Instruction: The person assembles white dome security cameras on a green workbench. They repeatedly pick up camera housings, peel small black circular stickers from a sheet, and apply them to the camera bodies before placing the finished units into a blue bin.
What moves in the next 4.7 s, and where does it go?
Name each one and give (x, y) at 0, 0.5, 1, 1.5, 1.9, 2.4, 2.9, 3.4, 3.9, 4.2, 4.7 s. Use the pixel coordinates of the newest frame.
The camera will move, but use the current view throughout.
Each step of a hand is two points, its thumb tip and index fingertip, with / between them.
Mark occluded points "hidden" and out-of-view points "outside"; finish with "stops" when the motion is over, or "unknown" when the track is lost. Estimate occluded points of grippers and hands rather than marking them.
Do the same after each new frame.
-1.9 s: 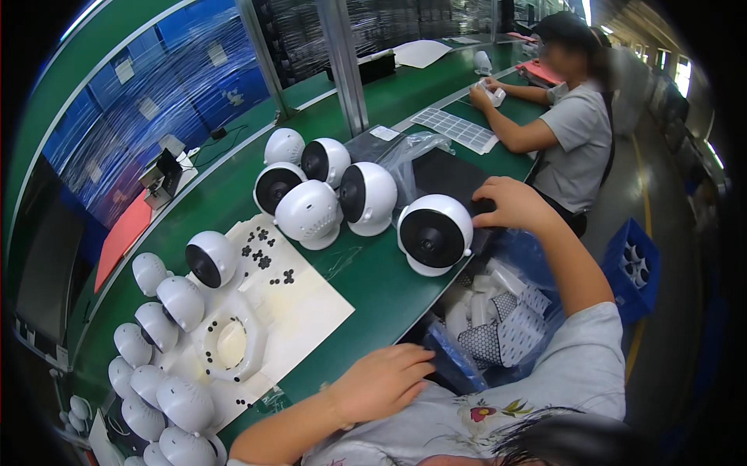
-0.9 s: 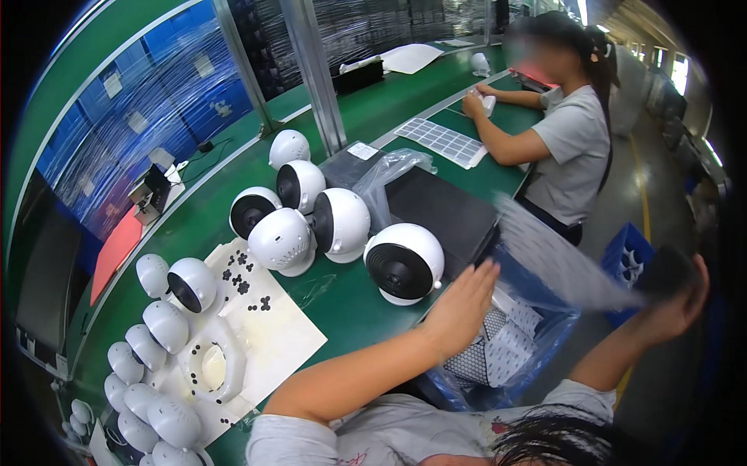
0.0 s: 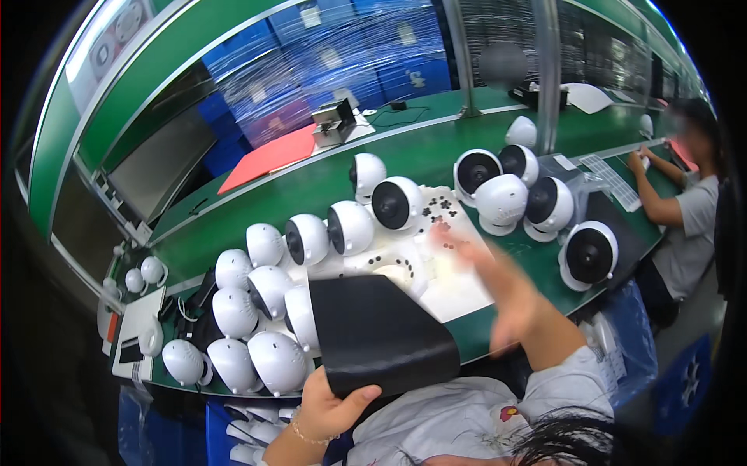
black sticker sheet: (376, 333) (378, 347) (393, 330) (401, 337) (410, 347) (400, 344) (405, 330) (409, 331) (405, 328) stops
white dome camera: (368, 175) (368, 175) (389, 168) (405, 145) (383, 280) (379, 276) (384, 264) stops
left hand: (382, 390)/(376, 363) (376, 365)/(361, 336) (383, 339)/(375, 312) (394, 353)/(387, 321) (393, 360)/(385, 328) (383, 352)/(371, 328) (389, 337)/(368, 314) (396, 340)/(386, 324) (388, 339)/(378, 326) (384, 338)/(377, 327) (380, 334)/(372, 325)
right hand: (488, 349)/(440, 260) (412, 342)/(366, 302) (404, 171)/(387, 167) (414, 181)/(426, 133) (416, 300)/(397, 247) (398, 299)/(380, 238) (439, 300)/(427, 275) (421, 320)/(410, 300) (425, 305)/(416, 289) (430, 304)/(424, 298) (432, 297)/(418, 287)

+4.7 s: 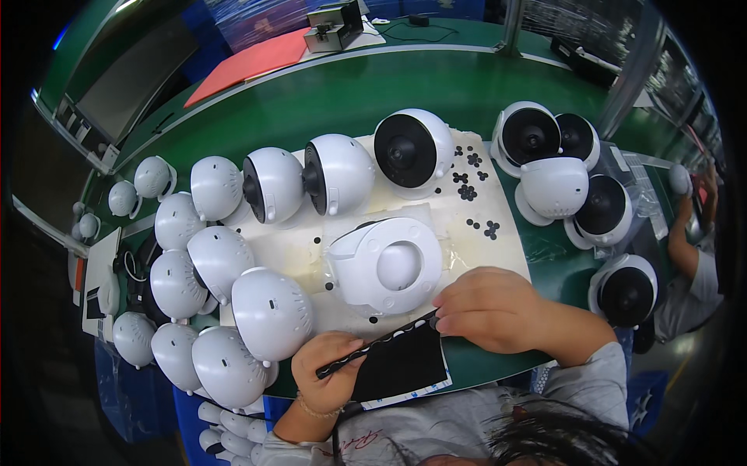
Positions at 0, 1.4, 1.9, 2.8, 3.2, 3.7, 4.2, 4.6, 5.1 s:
black sticker sheet: (397, 362) (411, 352) (410, 353) (407, 359) (406, 358) (410, 355) stops
white dome camera: (385, 264) (382, 262) (375, 265) (369, 262) (373, 261) (382, 258) stops
left hand: (365, 351)/(356, 342) (376, 349)/(384, 330) (378, 349)/(387, 327) (384, 339)/(386, 324) (388, 338)/(388, 324) (387, 338)/(386, 325) stops
right hand: (450, 327)/(436, 320) (436, 250)/(433, 221) (391, 252)/(388, 172) (403, 306)/(405, 299) (419, 315)/(409, 300) (429, 340)/(429, 323) (442, 297)/(441, 290) (438, 293)/(435, 286) (445, 284)/(447, 253)

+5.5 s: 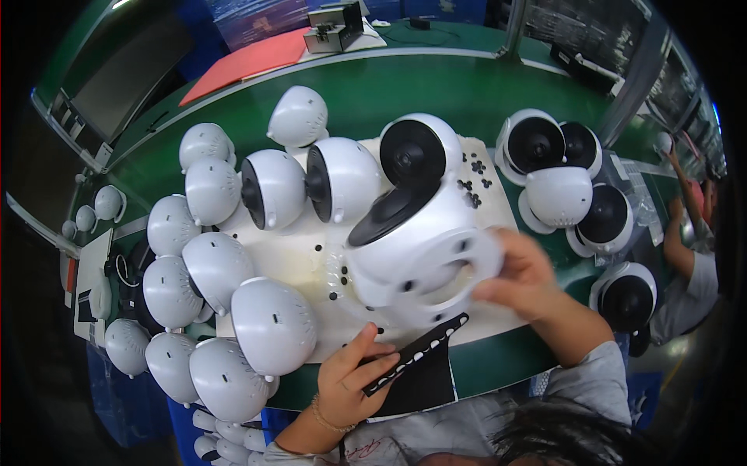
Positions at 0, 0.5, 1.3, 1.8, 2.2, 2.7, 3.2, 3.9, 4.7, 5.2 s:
white dome camera: (423, 254) (457, 73) (491, 85) stops
white dome camera: (299, 116) (299, 116) (320, 78) (384, 285) (378, 284) (392, 271) stops
left hand: (393, 366)/(393, 354) (392, 376)/(405, 357) (399, 375)/(408, 352) (399, 381)/(405, 363) (385, 370)/(384, 351) (382, 363)/(373, 350) (386, 362)/(375, 354) (397, 362)/(393, 351) (381, 367)/(395, 345) (380, 368)/(392, 345)
right hand: (477, 283)/(471, 255) (453, 111)/(453, 110) (383, 95)/(355, 56) (433, 305)/(414, 221) (407, 305)/(403, 219) (450, 331)/(446, 307) (433, 352)/(427, 345) (422, 370)/(413, 361) (437, 247)/(439, 171) (437, 248)/(433, 186)

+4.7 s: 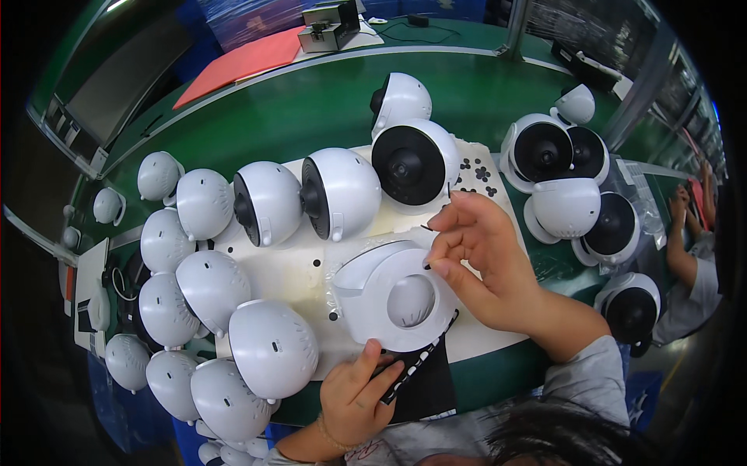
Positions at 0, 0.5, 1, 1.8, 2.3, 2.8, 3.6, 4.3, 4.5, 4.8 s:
black sticker sheet: (423, 377) (423, 377) (426, 378) (424, 385) (425, 386) (420, 386) (423, 381) (427, 379) (430, 375) (432, 362)
white dome camera: (393, 292) (395, 294) (388, 300) (384, 294) (386, 294) (391, 293) (394, 292) (464, 210) (477, 41) (443, 80)
right hand: (443, 269)/(449, 191) (444, 270)/(441, 208) (405, 284)/(390, 213) (415, 345)/(420, 334) (424, 343)/(413, 330) (435, 367)/(432, 362) (456, 328)/(447, 315) (504, 238)/(501, 218) (462, 84)/(465, 82) (436, 116)/(441, 117)

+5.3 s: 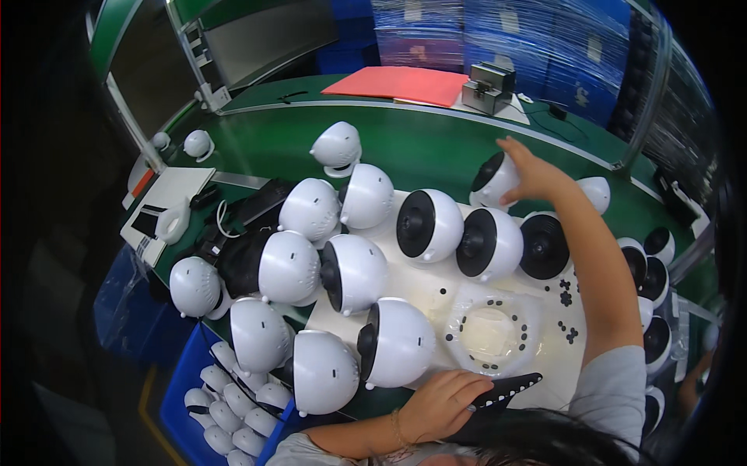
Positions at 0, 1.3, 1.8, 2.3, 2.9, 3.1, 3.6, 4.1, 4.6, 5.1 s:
black sticker sheet: (504, 395) (478, 409) (525, 390) (565, 331) stops
white dome camera: (496, 181) (509, 330) (502, 330) stops
white dome camera: (337, 146) (337, 146) (337, 146) (337, 146) (427, 102) (457, 53) (453, 430) (438, 444) outside (188, 424)
left hand: (468, 407)/(490, 382) (461, 414)/(485, 400) (520, 437)/(532, 408) (420, 155)/(419, 129) (441, 113)/(422, 68) (505, 93)/outside (470, 450)/(448, 397) outside/(292, 463) outside/(243, 453) (186, 423)/(173, 426)
right hand: (512, 200)/(503, 147) (499, 369)/(519, 300) (580, 410)/(589, 378) (544, 381)/(542, 358) (547, 388)/(547, 375) (576, 406)/(586, 393) (458, 461)/(474, 422) (469, 456)/(503, 384) outside outside/(280, 445)

